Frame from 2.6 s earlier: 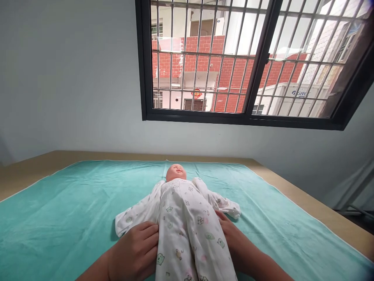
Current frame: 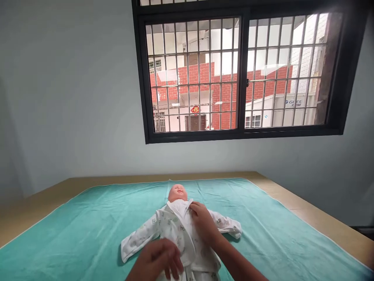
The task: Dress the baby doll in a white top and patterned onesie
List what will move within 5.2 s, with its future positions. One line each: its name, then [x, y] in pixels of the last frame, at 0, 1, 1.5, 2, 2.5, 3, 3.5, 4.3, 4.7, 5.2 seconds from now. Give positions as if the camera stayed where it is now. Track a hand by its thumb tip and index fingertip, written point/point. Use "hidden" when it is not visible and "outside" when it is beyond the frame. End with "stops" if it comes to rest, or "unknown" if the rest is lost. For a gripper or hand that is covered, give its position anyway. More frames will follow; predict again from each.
white patterned baby top: [182, 230] [187, 235] [185, 242] [183, 242] [182, 240] [183, 240] [182, 243] [180, 241] stops
right hand: [193, 211]/[186, 212] [196, 203]/[192, 200] [182, 210]/[175, 209] [187, 208]/[181, 207] [196, 208]/[193, 208] [197, 208]/[193, 208] [197, 209]/[194, 208] [198, 209]/[194, 208] [200, 215]/[197, 209] [235, 217]/[239, 229]

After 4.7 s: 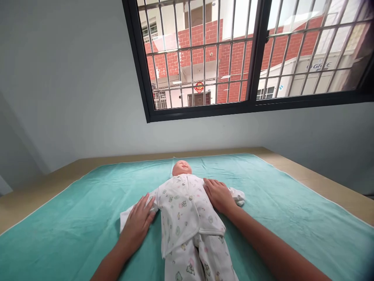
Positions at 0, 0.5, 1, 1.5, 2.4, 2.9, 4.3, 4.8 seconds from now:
left hand: [151, 210]/[153, 198] [149, 211]/[151, 198] [150, 213]/[151, 200] [150, 214]/[151, 200] [149, 214]/[150, 200] [150, 214]/[150, 200] [171, 187]/[171, 181] [165, 189]/[165, 184]
right hand: [206, 185]/[203, 181] [242, 187]/[245, 197] [240, 193]/[239, 191] [244, 192]/[243, 186] [257, 196]/[250, 191] [229, 205]/[218, 199] [198, 181]/[193, 177] [203, 184]/[200, 178]

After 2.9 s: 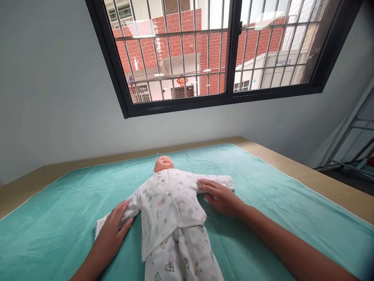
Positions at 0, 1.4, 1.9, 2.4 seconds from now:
left hand: [130, 216]/[130, 202] [152, 185]/[153, 178] [145, 188]/[146, 182] [125, 213]/[125, 203]
right hand: [209, 195]/[199, 190] [180, 175]/[175, 171] [185, 177]/[182, 172] [206, 186]/[204, 177]

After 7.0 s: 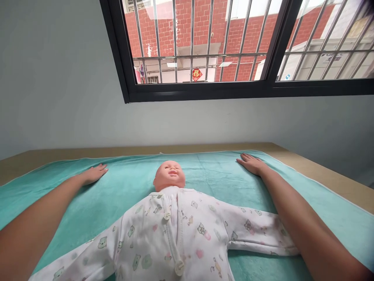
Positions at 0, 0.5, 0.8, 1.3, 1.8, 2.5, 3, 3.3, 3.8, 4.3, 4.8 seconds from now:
white patterned baby top: [172, 245] [172, 245] [172, 245] [179, 241] [181, 247] [180, 247] [182, 247] [181, 251] [183, 247] stops
right hand: [237, 159]/[240, 155] [243, 156]/[244, 154] [208, 158]/[211, 168] [182, 196]/[190, 204] [169, 181]/[180, 190] [169, 182]/[177, 192] [169, 186]/[178, 196] [169, 194]/[177, 198] [170, 194]/[178, 197] [174, 196]/[179, 196] [172, 196]/[177, 197]

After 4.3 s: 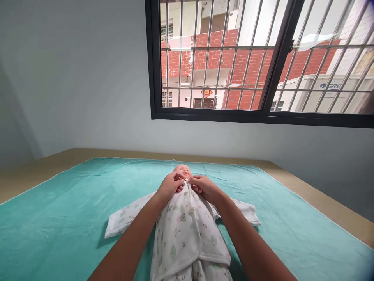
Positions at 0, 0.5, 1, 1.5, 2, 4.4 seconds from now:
left hand: [184, 180]/[185, 180] [185, 179]/[187, 178] [185, 181]/[189, 179] [185, 183]/[189, 180] [183, 188]/[189, 180] [184, 182]/[184, 186]

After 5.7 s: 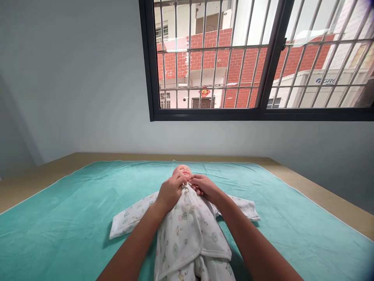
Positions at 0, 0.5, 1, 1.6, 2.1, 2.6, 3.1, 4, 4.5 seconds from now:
left hand: [181, 185]/[187, 188] [183, 195]/[188, 193] [187, 196]/[188, 197] [185, 195]/[186, 198] [184, 195]/[185, 198] [186, 194]/[186, 200] [187, 192]/[186, 199] [188, 193]/[188, 201] [188, 193]/[189, 194]
right hand: [190, 185]/[191, 185] [186, 196]/[196, 196] [191, 197]/[194, 201] [188, 191]/[194, 198] [194, 194]/[197, 197] [192, 193]/[193, 196] [191, 189]/[198, 197] [193, 198]/[191, 194] [192, 198]/[192, 194]

